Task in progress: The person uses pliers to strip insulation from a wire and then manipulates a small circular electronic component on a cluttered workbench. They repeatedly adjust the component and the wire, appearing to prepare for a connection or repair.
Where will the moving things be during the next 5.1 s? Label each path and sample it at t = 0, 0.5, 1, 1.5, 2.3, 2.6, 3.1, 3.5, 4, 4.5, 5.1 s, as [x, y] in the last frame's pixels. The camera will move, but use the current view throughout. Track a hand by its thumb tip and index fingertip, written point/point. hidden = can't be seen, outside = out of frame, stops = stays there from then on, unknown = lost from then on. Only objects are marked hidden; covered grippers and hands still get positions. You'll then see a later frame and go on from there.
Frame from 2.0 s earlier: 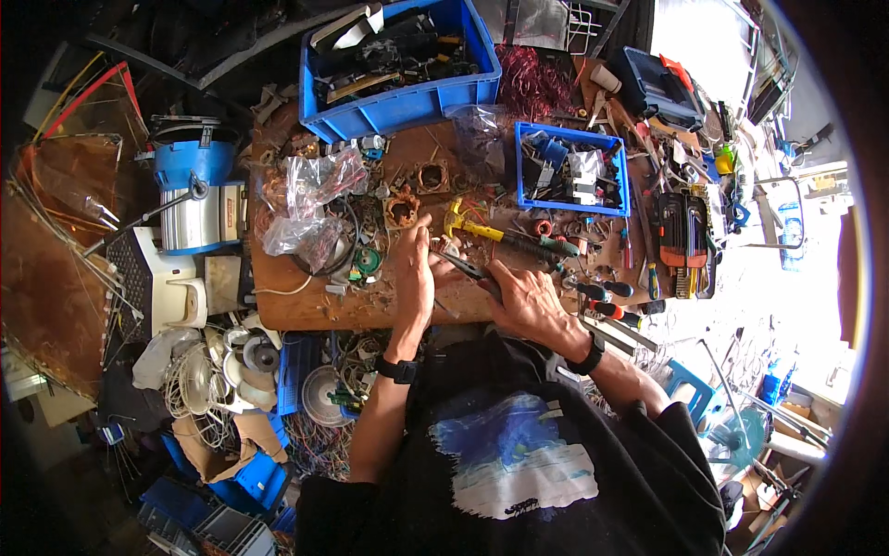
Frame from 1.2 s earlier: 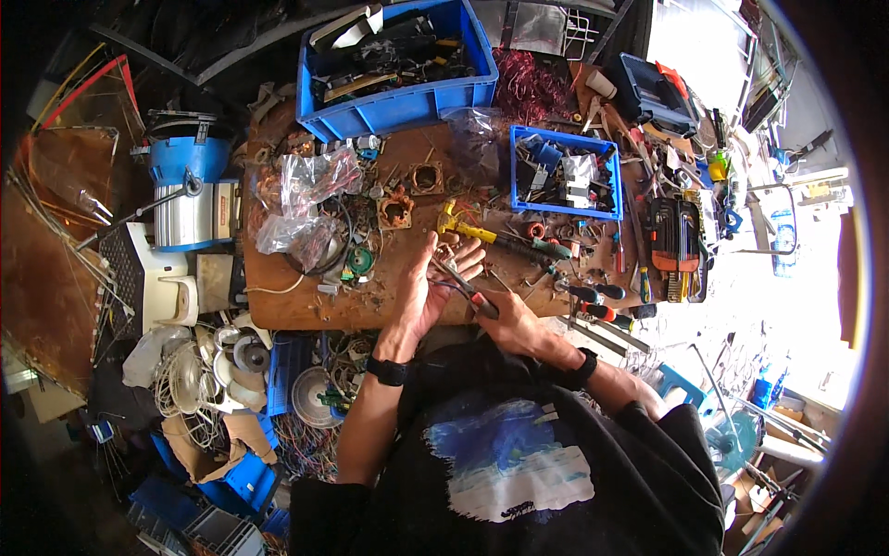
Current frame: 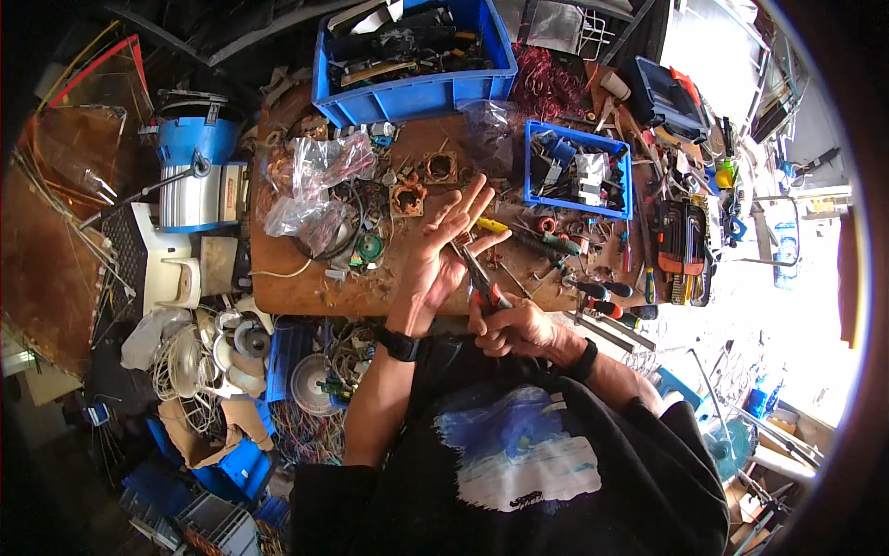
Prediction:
red and black needle-nose pliers: [482, 285] [489, 285] [486, 300] [485, 265] [477, 272] [480, 270] [495, 254] [487, 253] [481, 267] [489, 259] [483, 258]
small round motor component: [456, 246] [468, 241] [471, 253] [450, 231] [440, 241] [444, 240] [421, 237] [429, 235] [428, 227] [428, 232] [440, 231]
left hand: [460, 220]/[460, 194] [475, 215]/[478, 188] [466, 236]/[445, 188] [448, 211]/[449, 177] [427, 212]/[451, 192] [427, 212]/[457, 186] [401, 209]/[426, 192] [442, 221]/[452, 211] [442, 214]/[447, 207] [420, 198]/[437, 205] [437, 203]/[450, 202]
right hand: [483, 326]/[482, 326] [501, 325]/[502, 328] [519, 347]/[521, 354] [486, 296]/[494, 271] [470, 291]/[481, 288] [478, 290]/[491, 305] [496, 290]/[482, 290] [487, 278]/[480, 273] [481, 286]/[479, 289] [488, 272]/[496, 257] [483, 269]/[493, 257]

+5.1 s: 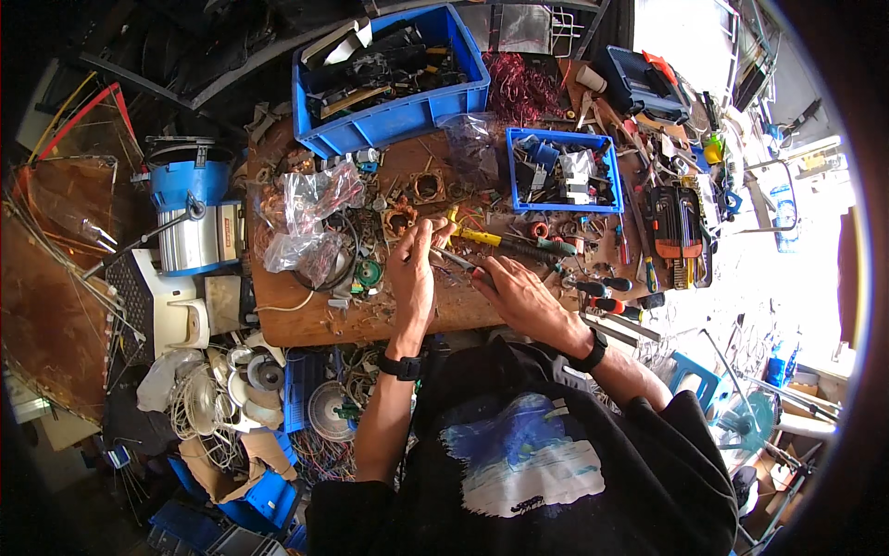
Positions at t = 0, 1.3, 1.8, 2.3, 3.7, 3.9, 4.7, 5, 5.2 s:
red and black needle-nose pliers: [476, 272] [488, 289] [489, 282] [488, 276] [515, 302] [520, 296] [498, 268] [511, 266] [513, 273]
small round motor component: [431, 252] [460, 260] [456, 262] [455, 252] [486, 278] [487, 270] [446, 267] [463, 257] [465, 262]
left hand: [424, 225]/[437, 222] [456, 232]/[466, 217] [436, 238]/[452, 234] [430, 235]/[452, 238] [473, 248]/[490, 270] [469, 251]/[497, 265] [422, 251]/[446, 249] [454, 233]/[471, 244] [455, 238]/[472, 252]
right hand: [477, 283]/[486, 270] [480, 315]/[491, 323] [488, 300]/[496, 298] [481, 291]/[494, 287] [508, 321]/[507, 302] [510, 323]/[511, 314] [513, 276]/[516, 251] [526, 273]/[529, 253] [523, 288]/[526, 268]

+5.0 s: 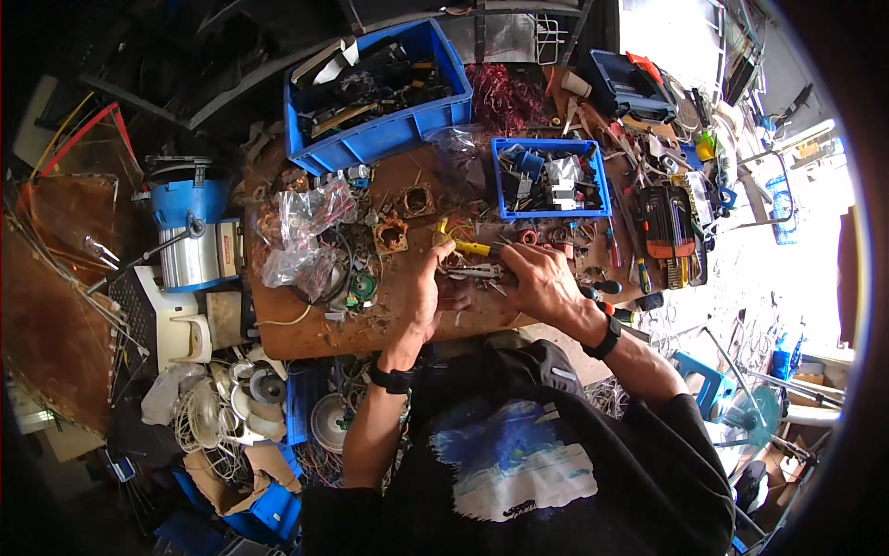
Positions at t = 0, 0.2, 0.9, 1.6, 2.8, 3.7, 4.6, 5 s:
red and black needle-nose pliers: [493, 274] [495, 280] [494, 342] [467, 276] [462, 291] [480, 301] [479, 315] [484, 325]
small round motor component: [446, 267] [448, 271] [443, 260] [389, 280] [411, 280] [438, 283] [441, 290] [447, 301]
left hand: [435, 244]/[454, 254] [438, 249]/[455, 261] [425, 243]/[448, 252] [365, 277]/[387, 268] [388, 267]/[408, 266] [424, 270]/[434, 273] [438, 267]/[448, 297] [432, 278]/[454, 292]
right hand: [508, 280]/[510, 260] [506, 294]/[508, 275] [480, 374]/[494, 375] [470, 300]/[467, 301] [477, 296]/[469, 265] [478, 322]/[487, 301] [478, 326]/[483, 313] [480, 345]/[470, 330]

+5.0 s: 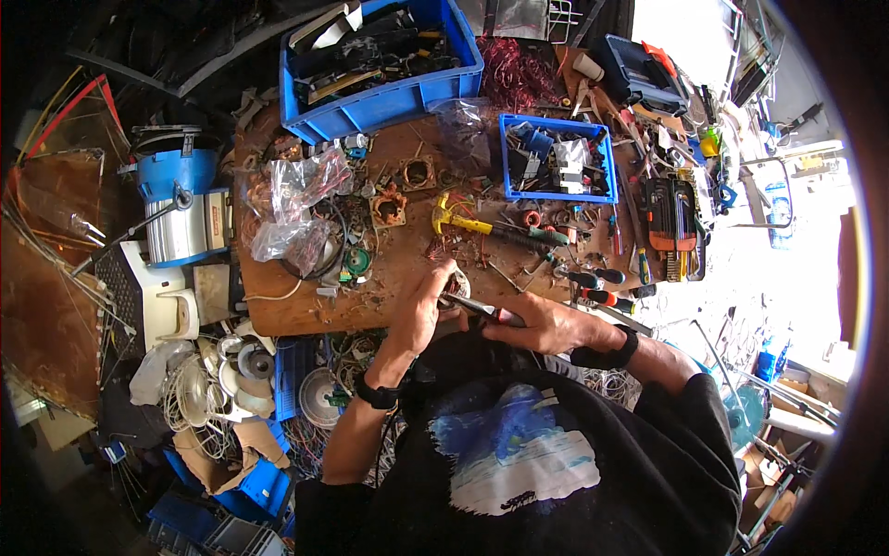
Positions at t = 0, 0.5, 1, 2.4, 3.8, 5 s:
red and black needle-nose pliers: [492, 313] [506, 293] [477, 251] [469, 256] [495, 256] [480, 242]
small round motor component: [454, 286] [415, 262] [405, 260] [418, 243] [420, 244] [428, 254]
left hand: [440, 261]/[461, 277] [401, 249]/[420, 267] [392, 238]/[415, 245] [396, 220]/[418, 229] [405, 230]/[416, 224] [411, 223]/[426, 223]
right hand: [487, 335]/[476, 317] [493, 332]/[522, 333] [488, 286]/[477, 281] [500, 278]/[483, 236] [508, 292]/[497, 285] [502, 249]/[492, 223]

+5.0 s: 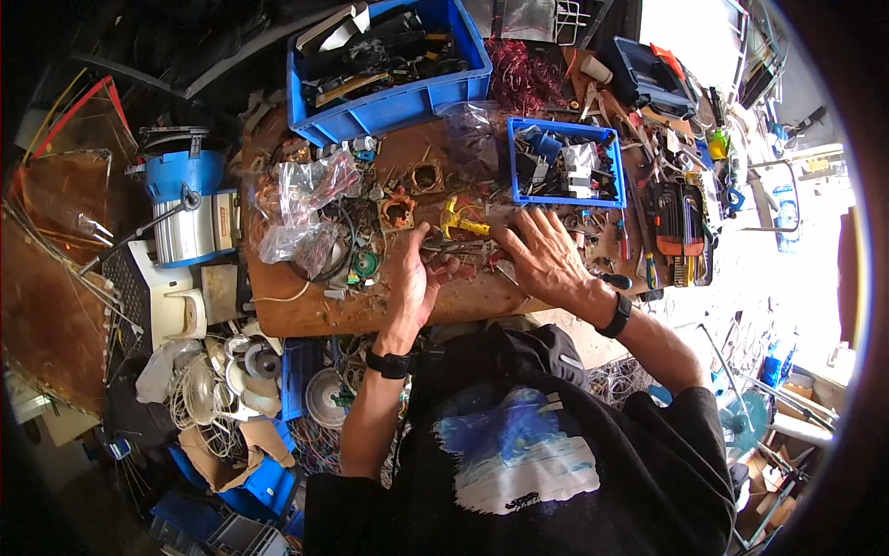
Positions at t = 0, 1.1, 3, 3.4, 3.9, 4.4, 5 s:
red and black needle-nose pliers: [486, 249] [494, 252] [493, 270] [491, 267] [498, 289] [485, 292] [479, 283]
small round motor component: [435, 260] [445, 266] [443, 285] [443, 285] [447, 292] [447, 279] [440, 267]
short blue wire: hidden hidden hidden hidden [429, 310] [409, 280] [410, 265]
left hand: [418, 229]/[433, 229] [439, 236]/[457, 241] [433, 262]/[453, 268] [435, 259]/[449, 265] [440, 272]/[455, 274] [428, 264]/[442, 261] [421, 257]/[439, 255]
right hand: [509, 256]/[498, 230] [509, 259]/[503, 230] [511, 278]/[504, 251] [513, 268]/[502, 247] [510, 307]/[505, 285] [500, 311]/[489, 289] [497, 299]/[491, 274]

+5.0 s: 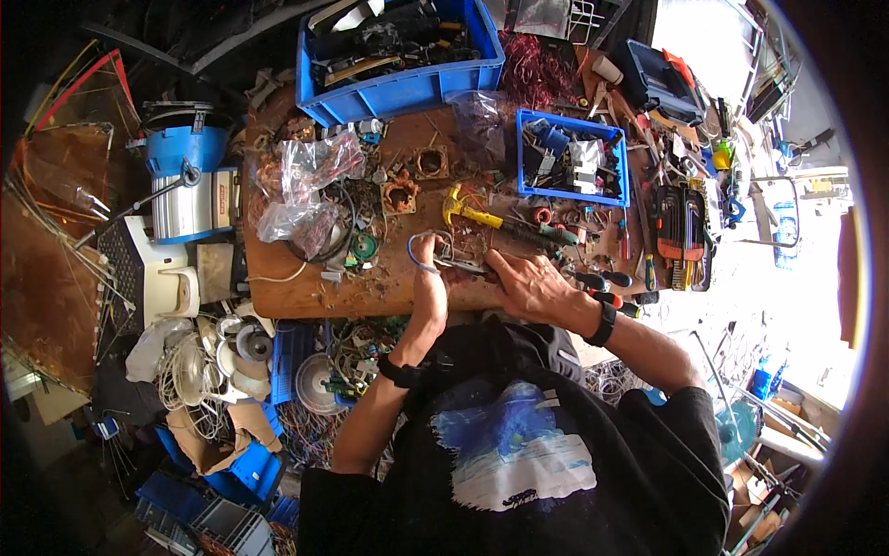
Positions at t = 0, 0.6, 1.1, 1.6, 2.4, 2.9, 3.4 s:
red and black needle-nose pliers: [481, 270] [488, 296] [492, 303] [497, 307] [538, 277] [538, 294] [555, 295]
small round motor component: [442, 252] [451, 271] [457, 279] [463, 275] [424, 255] [444, 246] [446, 247]
short blue wire: [411, 249] [436, 286] [464, 313] [504, 283] [515, 257] [493, 273] [512, 276]
left hand: [424, 240]/[441, 239] [447, 254]/[458, 261] [454, 260]/[458, 264] [454, 245]/[471, 254] [404, 240]/[425, 239] [432, 263]/[419, 229] [436, 257]/[429, 248]
right hand: [498, 287]/[494, 261] [512, 324]/[501, 322] [519, 332]/[518, 331] [532, 333]/[525, 337] [541, 302]/[532, 306] [532, 312]/[532, 312] [547, 314]/[549, 315]

